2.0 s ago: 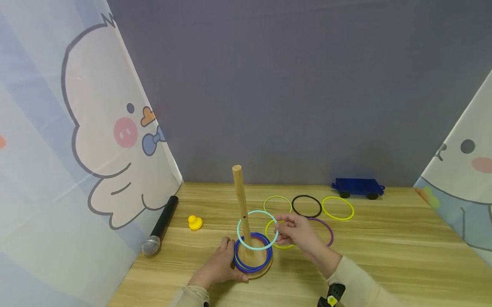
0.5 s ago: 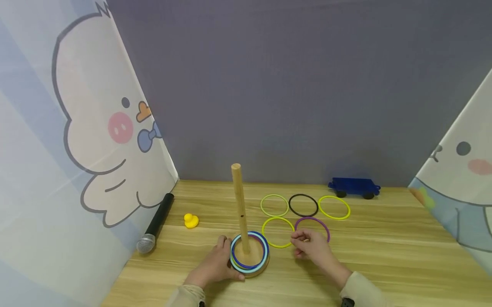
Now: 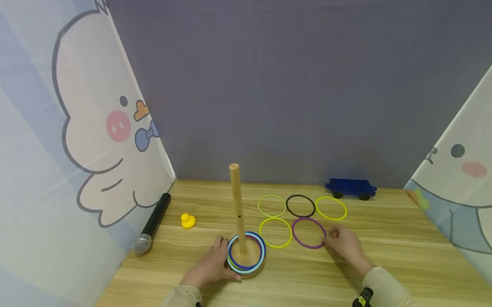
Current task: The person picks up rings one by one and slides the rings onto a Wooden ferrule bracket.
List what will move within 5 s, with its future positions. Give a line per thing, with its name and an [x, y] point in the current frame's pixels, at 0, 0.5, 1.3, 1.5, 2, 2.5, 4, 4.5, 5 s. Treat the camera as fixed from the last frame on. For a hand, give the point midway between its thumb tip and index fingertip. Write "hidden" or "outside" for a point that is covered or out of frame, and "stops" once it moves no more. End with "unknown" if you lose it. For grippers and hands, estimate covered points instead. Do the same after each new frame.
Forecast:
purple ring: [309, 233] [310, 233] [322, 255] [321, 251] [300, 231] [279, 216] [248, 196] [250, 231] [248, 251]
right hand: [329, 242] [332, 247] [342, 258] [338, 250] [320, 227] [301, 209] [270, 194] [267, 228] [265, 247]

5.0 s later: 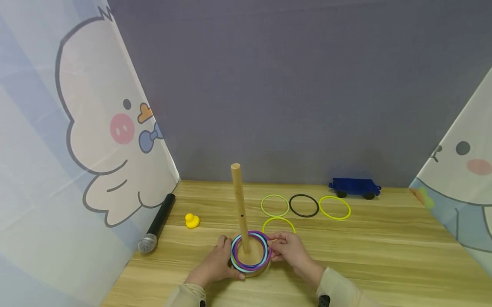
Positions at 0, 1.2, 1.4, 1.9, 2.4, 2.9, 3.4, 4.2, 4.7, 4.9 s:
yellow ring: [279, 232] [279, 232] [288, 239] [309, 265] [308, 270] [293, 245] [274, 210] [261, 180] [249, 179] [247, 182]
right hand: [267, 247] [291, 249] [301, 255] [327, 263] [327, 265] [312, 238] [298, 208] [285, 181] [274, 181] [271, 183]

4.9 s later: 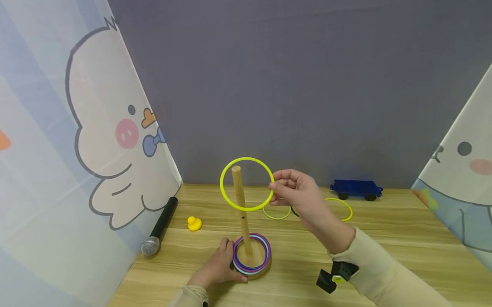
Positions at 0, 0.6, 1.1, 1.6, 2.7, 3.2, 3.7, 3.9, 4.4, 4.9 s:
yellow ring: [248, 184] [249, 199] [253, 226] [254, 248] stops
yellow ring: [337, 210] [337, 210] [337, 210] [337, 210] [335, 209] [337, 212] [333, 238] [337, 244] [342, 257] [335, 257]
right hand: [271, 185] [270, 198] [272, 225] [271, 248] [327, 225] [339, 232] [354, 252] [359, 257] [366, 263] [358, 259]

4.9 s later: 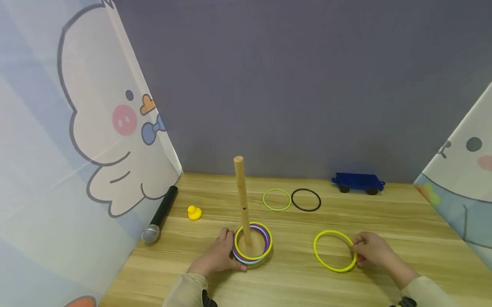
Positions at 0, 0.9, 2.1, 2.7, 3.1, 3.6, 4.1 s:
yellow ring: [335, 251] [304, 214] [264, 176] [252, 176] [254, 192] [255, 226] [254, 240]
right hand: [357, 252] [327, 214] [290, 174] [277, 174] [276, 190] [274, 223] [270, 237]

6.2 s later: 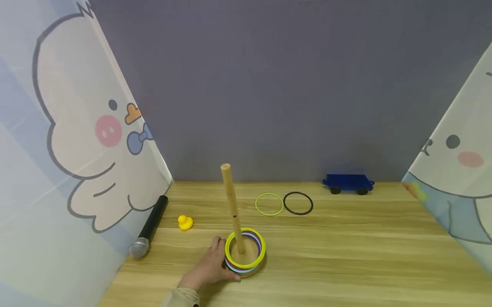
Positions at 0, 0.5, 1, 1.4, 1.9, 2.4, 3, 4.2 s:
black ring: [298, 203] [298, 203] [298, 203] [298, 204] [312, 224] [327, 243] [332, 261] [312, 242]

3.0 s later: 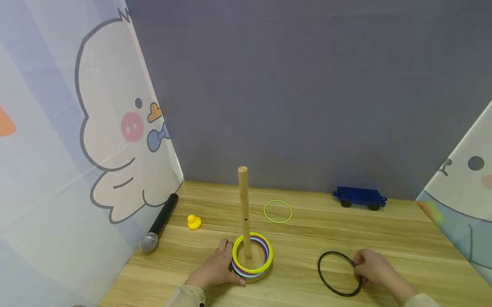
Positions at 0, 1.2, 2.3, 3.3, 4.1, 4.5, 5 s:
black ring: [340, 274] [320, 251] [298, 231] [275, 217] [260, 199] [254, 192] [251, 194]
right hand: [360, 276] [342, 251] [320, 227] [298, 211] [285, 196] [279, 189] [275, 192]

